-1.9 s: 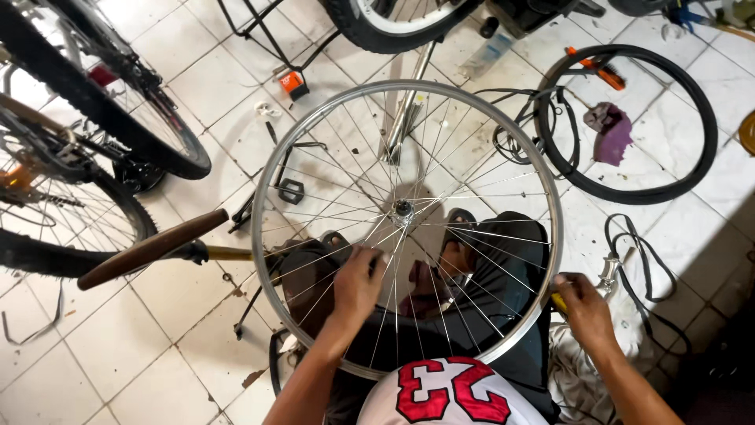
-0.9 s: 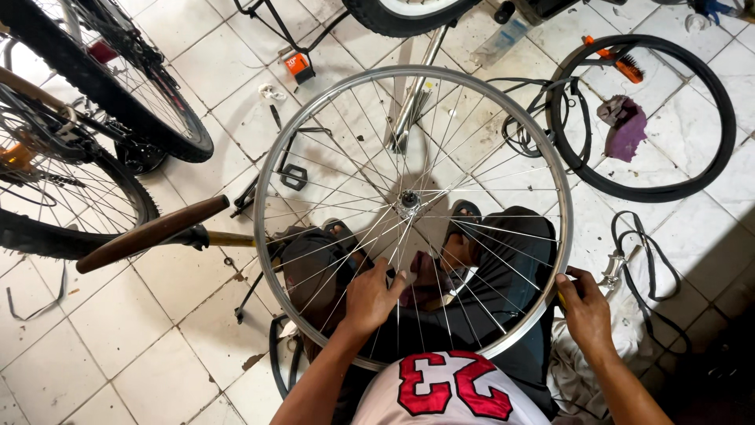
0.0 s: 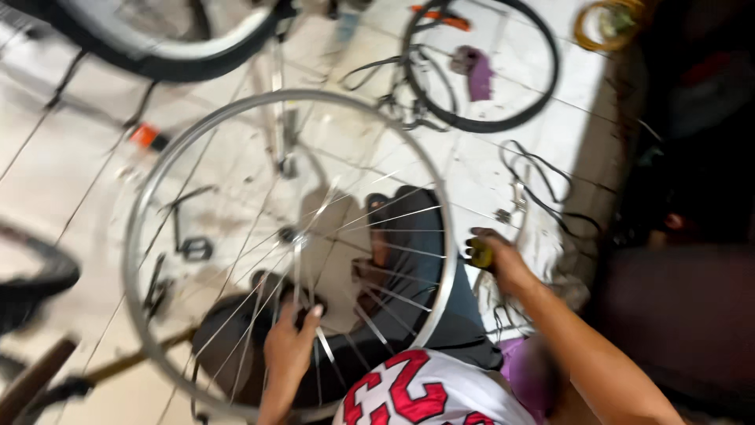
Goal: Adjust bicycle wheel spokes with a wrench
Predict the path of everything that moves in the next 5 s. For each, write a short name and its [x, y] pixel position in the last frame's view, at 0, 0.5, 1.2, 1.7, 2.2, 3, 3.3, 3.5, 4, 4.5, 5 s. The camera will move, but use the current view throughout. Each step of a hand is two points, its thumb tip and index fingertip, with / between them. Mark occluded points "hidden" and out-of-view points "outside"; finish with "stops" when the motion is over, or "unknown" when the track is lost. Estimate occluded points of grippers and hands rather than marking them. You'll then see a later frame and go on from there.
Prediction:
silver spoked bicycle wheel: [289, 248] [326, 205] [327, 221] [327, 232] [328, 244] [319, 258] [332, 246] [328, 252] [363, 219] [448, 214] [447, 205]
yellow tape measure: [479, 251] [572, 287] hidden hidden hidden hidden hidden hidden hidden hidden hidden
small metal spoke wrench: hidden hidden hidden hidden hidden [353, 301] [371, 320] [384, 283] hidden hidden hidden
left hand: [316, 310]/[292, 298] [340, 271]/[330, 284] [341, 280]/[331, 277] [341, 283]/[337, 288] [363, 289]/[363, 304] [358, 316]/[361, 295] [325, 312]/[316, 299] [188, 329]/[149, 329] [229, 310]/[223, 308] [372, 350]/[352, 337] [341, 328]/[323, 306]
right hand: [479, 239]/[472, 234] [573, 272]/[571, 263] unknown

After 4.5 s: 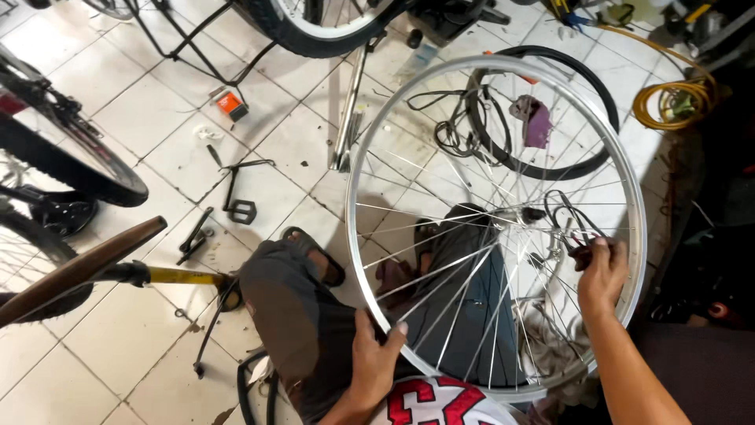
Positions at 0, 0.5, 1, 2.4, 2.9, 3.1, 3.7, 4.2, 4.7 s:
silver spoked bicycle wheel: [500, 224] [501, 217] [505, 222] [519, 225] [514, 222] [517, 219] stops
small metal spoke wrench: hidden hidden hidden [418, 272] [420, 268] [420, 275] [428, 280] [435, 283] [438, 288]
left hand: [401, 330]/[383, 314] [380, 297]/[363, 280] [428, 267]/[432, 254] [361, 252]/[352, 246] [362, 257]/[353, 254] [351, 239]/[343, 239] [408, 268]/[397, 243] [422, 261]/[417, 221] [425, 273]/[417, 236]
right hand: [602, 244]/[594, 250] [585, 225]/[579, 228] [587, 233]/[585, 235] [427, 270]/[425, 266] [428, 271]/[426, 265] [427, 274]/[425, 268] [436, 280]/[432, 274] [443, 284]/[439, 281] [447, 291]/[444, 288]

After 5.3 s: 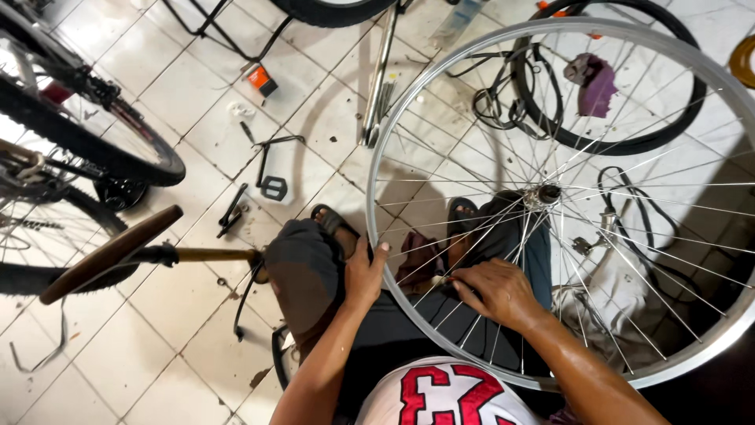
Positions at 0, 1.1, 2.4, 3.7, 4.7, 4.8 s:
silver spoked bicycle wheel: [554, 201] [559, 209] [543, 207] stops
small metal spoke wrench: [440, 281] [449, 284] [466, 238] [461, 244] [526, 220] [554, 218]
left hand: [387, 243]/[364, 232] [381, 217]/[367, 210] [404, 285]/[399, 275] [394, 279]/[378, 265] [404, 283]/[391, 262] [402, 280]/[392, 261]
right hand: [453, 283]/[452, 277] [458, 284]/[456, 277] [478, 240]/[475, 234] [471, 248]/[469, 243] [531, 233]/[527, 228] [561, 221]/[555, 217]

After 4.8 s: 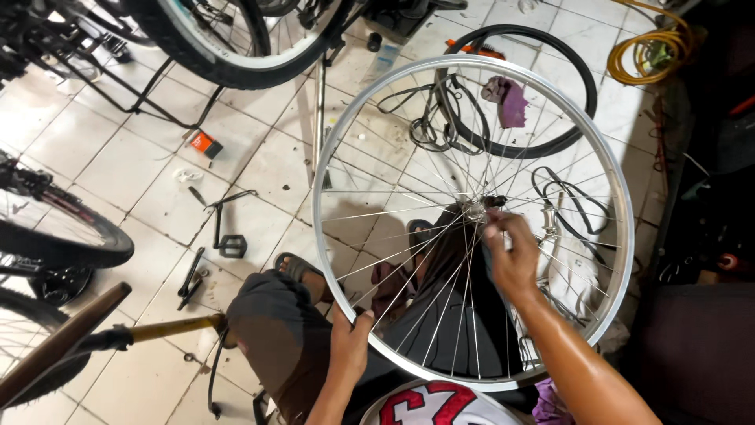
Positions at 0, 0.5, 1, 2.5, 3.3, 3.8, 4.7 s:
silver spoked bicycle wheel: [474, 217] [471, 213] [474, 219] [481, 225] [483, 214] [476, 213] [457, 212]
small metal spoke wrench: [487, 224] hidden hidden [474, 245] [451, 259] [454, 275] [543, 215]
left hand: [367, 311]/[356, 295] [365, 305]/[358, 295] [332, 261]/[319, 249] [331, 269]/[318, 265] [325, 267]/[322, 266] [324, 265]/[326, 267] [340, 265]/[321, 246]
right hand: [493, 226]/[489, 223] [511, 183]/[517, 204] [523, 177]/[520, 194] [493, 243]/[475, 246] [454, 265]/[445, 274] [460, 282]/[453, 279] [521, 226]/[519, 223]

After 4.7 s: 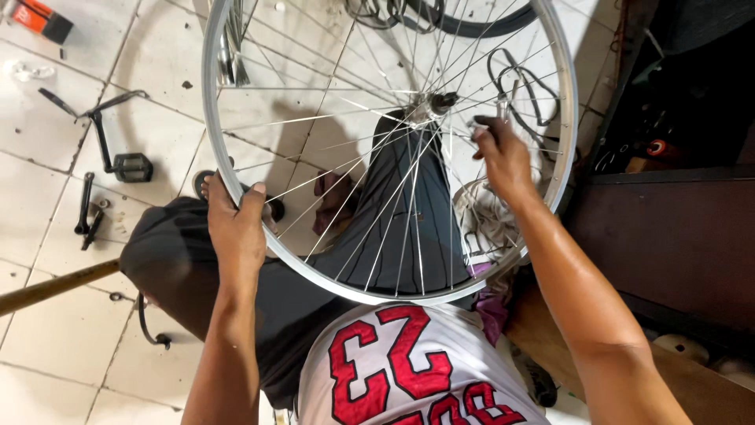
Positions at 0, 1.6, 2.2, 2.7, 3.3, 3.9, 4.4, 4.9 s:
silver spoked bicycle wheel: [401, 113] [452, 90] [439, 115] [460, 144] [433, 96] [428, 128] [436, 121] [429, 122]
small metal spoke wrench: [501, 112] [538, 105] [519, 92] hidden hidden [456, 70] [397, 131] [324, 205]
left hand: [258, 191]/[230, 168] [249, 236]/[275, 218] [228, 195]/[246, 211] [228, 218]/[220, 205] [257, 238]/[251, 223] [288, 244]/[281, 240] [300, 245]/[270, 239] [230, 179]/[225, 171]
right hand: [476, 128]/[473, 123] [557, 107]/[545, 119] [534, 99]/[534, 79] unknown

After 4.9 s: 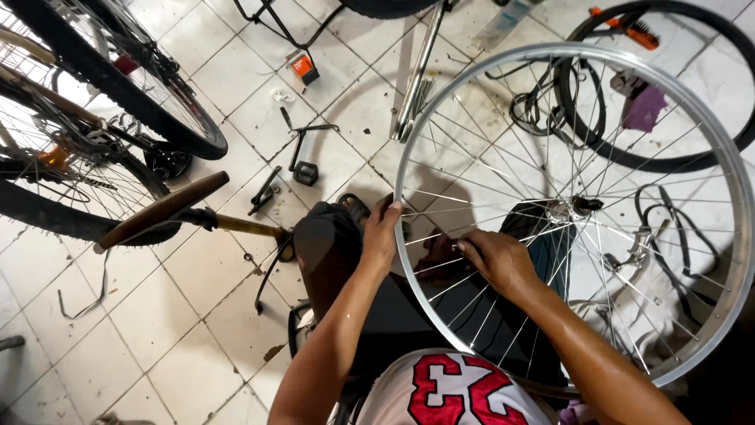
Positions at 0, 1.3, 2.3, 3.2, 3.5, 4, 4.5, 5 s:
small metal spoke wrench: [455, 247] [415, 221] [425, 225] [428, 224] [427, 222] stops
left hand: [398, 200]/[390, 195] [409, 213]/[400, 204] [417, 215]/[402, 202] [422, 216]/[406, 201] [420, 220]/[401, 201] [415, 218]/[401, 205] [400, 208]/[399, 197] [398, 218]/[399, 204]
right hand: [461, 244]/[467, 245] [427, 233]/[422, 215] [429, 234]/[420, 215] [426, 229]/[433, 223] [425, 239]/[429, 216] [422, 238]/[424, 219] [426, 226]/[428, 213] [432, 227]/[432, 217]

